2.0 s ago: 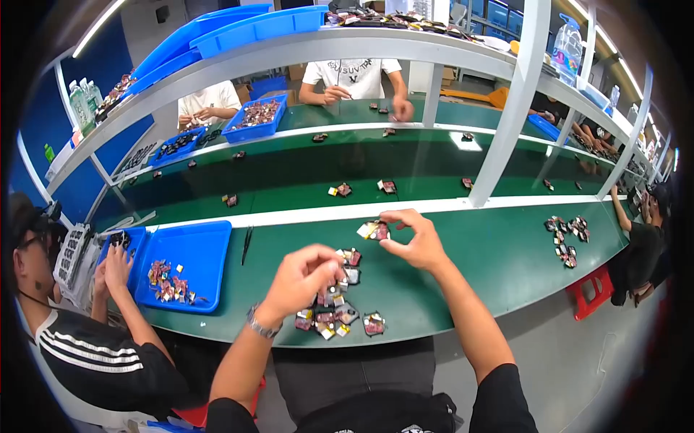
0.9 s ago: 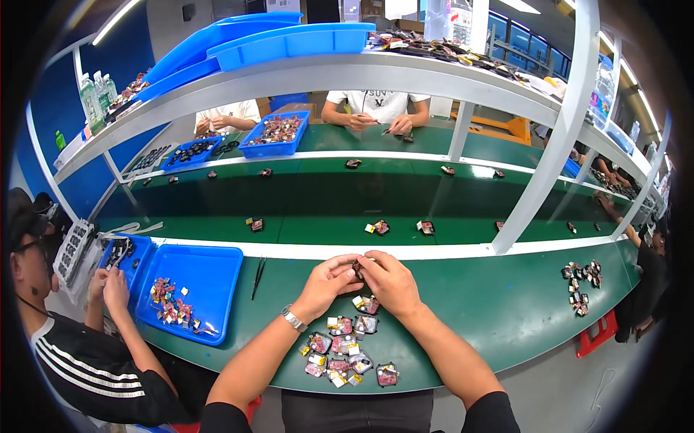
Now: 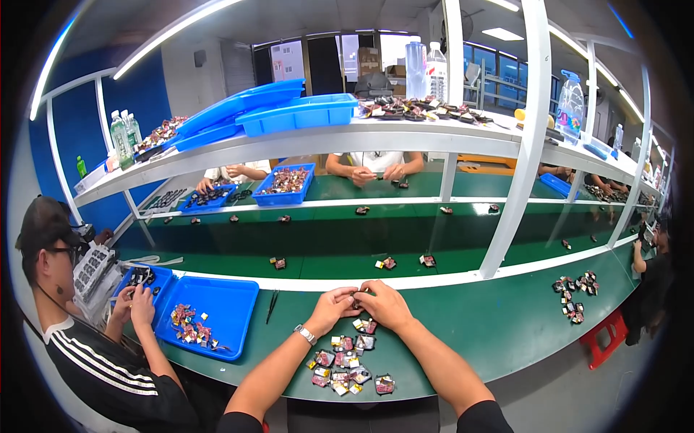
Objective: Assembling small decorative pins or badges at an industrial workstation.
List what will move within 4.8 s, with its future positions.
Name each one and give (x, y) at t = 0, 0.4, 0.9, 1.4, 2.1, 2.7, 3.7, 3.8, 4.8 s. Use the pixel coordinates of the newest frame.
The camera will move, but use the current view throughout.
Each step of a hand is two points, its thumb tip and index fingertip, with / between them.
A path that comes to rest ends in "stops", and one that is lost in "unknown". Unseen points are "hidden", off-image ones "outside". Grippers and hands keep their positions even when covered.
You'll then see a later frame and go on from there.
black casing with red circuit board and battery: (387, 263) (387, 263) (387, 263) (387, 263) (387, 263) (387, 263) (387, 263) (387, 263) (441, 258)
right hand: (364, 304)/(362, 298) (364, 301)/(363, 295) (361, 304)/(362, 301) (361, 305)/(360, 301) (359, 305)/(356, 299) (358, 306)/(353, 298) (363, 298)/(365, 293) (363, 298)/(365, 292) (427, 265)/(448, 255)

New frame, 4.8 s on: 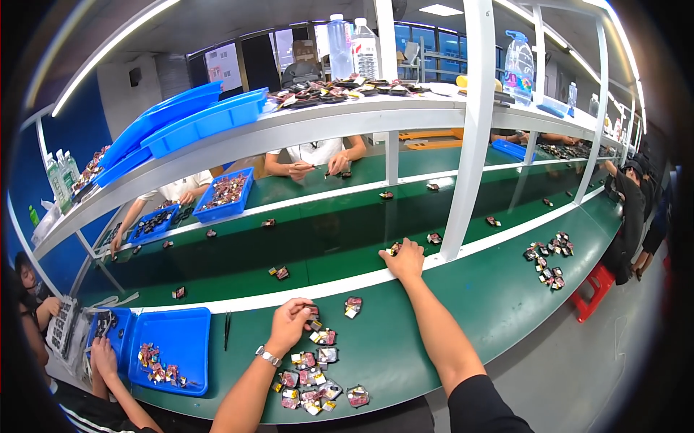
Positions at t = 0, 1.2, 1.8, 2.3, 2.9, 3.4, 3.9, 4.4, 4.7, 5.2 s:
black casing with red circuit board and battery: (312, 316) (306, 316) (299, 322) (300, 320) stops
black casing with red circuit board and battery: (394, 250) (290, 276) stops
right hand: (383, 256)/(404, 241) (327, 315)/(311, 282) (317, 325)/(315, 318) (319, 325)/(317, 320) (315, 321)/(315, 317) (314, 323)/(310, 317) (312, 323)/(304, 315) (313, 319)/(311, 311) (314, 318)/(311, 310) (313, 314)/(314, 306)

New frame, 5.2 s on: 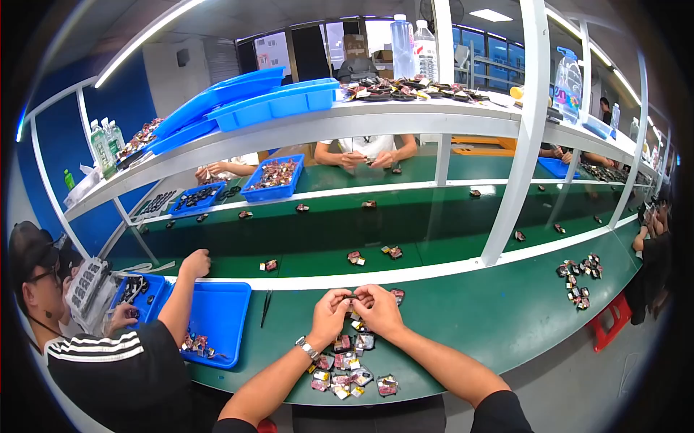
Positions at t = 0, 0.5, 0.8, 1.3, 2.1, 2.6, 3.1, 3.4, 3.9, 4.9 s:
black casing with red circuit board and battery: (352, 299) (403, 261) (370, 279) (351, 285) (367, 283) (414, 263) (460, 242) stops
black casing with red circuit board and battery: (393, 252) (393, 252) (393, 252) (393, 252) (393, 252) (393, 252) (377, 287) (333, 323) (339, 306) (345, 302)
right hand: (356, 301)/(359, 293) (409, 255)/(409, 253) (388, 273)/(388, 268) (364, 302)/(366, 293) (377, 284)/(377, 279) (437, 240)/(450, 234) (386, 293)/(380, 263) (366, 320)/(350, 293) (364, 315)/(358, 303) (362, 315)/(360, 311)

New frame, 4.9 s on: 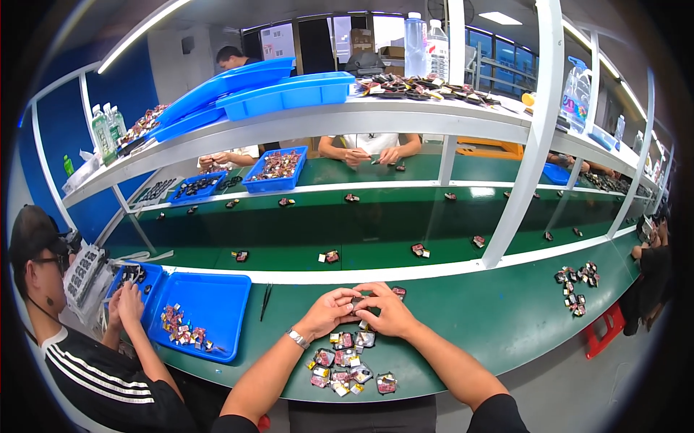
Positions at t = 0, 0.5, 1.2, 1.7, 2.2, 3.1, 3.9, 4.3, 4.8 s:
black casing with red circuit board and battery: (357, 304) (360, 299) (360, 299) (360, 297) (363, 294) (364, 295) (379, 294) (382, 294) (427, 247)
left hand: (352, 305)/(359, 295) (348, 301)/(356, 293) (353, 300)/(358, 290) (350, 299)/(357, 290) (349, 297)/(354, 288) (348, 297)/(354, 289) (352, 300)/(355, 291) (351, 299)/(352, 288) (334, 290)/(338, 288)
right hand: (361, 313)/(359, 309) (359, 310)/(356, 304) (360, 305)/(358, 299) (362, 306)/(358, 299) (359, 307)/(355, 296) (361, 303)/(360, 297) (361, 299)/(361, 292) (364, 295)/(364, 287) (423, 246)/(427, 238)

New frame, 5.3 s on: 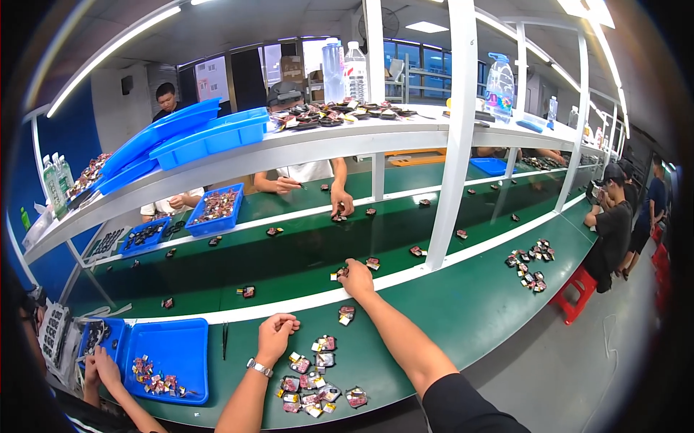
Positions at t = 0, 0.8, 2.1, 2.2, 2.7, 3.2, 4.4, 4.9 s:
black casing with red circuit board and battery: (342, 273) (312, 317) (299, 320) stops
left hand: (290, 321)/(294, 320) (293, 322)/(297, 312) (302, 329)/(306, 319) stops
right hand: (339, 279)/(346, 262) (309, 332)/(300, 317) (311, 334)/(310, 332) (311, 333)/(310, 330) (308, 333)/(305, 327) (307, 332)/(302, 325) (309, 329)/(304, 321) (309, 323)/(306, 313)

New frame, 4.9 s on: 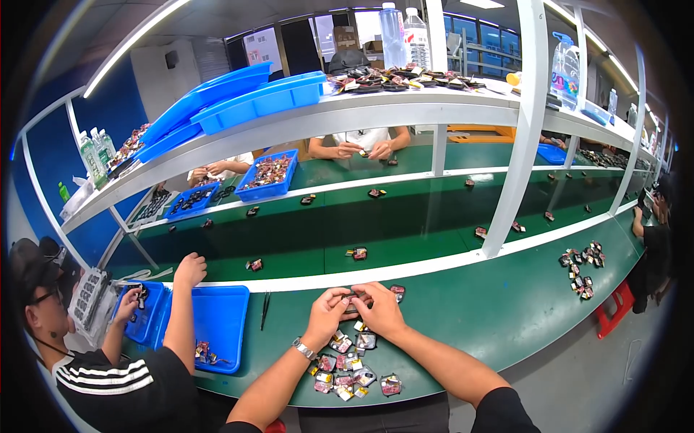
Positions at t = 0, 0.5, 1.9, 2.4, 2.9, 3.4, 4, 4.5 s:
black casing with red circuit board and battery: (350, 300) (352, 299) (403, 242) stops
black casing with red circuit board and battery: (358, 253) (358, 253) (332, 303) (319, 298) (326, 293) (333, 286) (329, 293) (329, 294)
right hand: (355, 299)/(354, 289) (355, 300)/(355, 292) (364, 304)/(354, 273) (358, 291)/(350, 277) (424, 403)/(405, 399) (471, 430)/outside (465, 412)/(458, 425) (386, 401)/(390, 396)

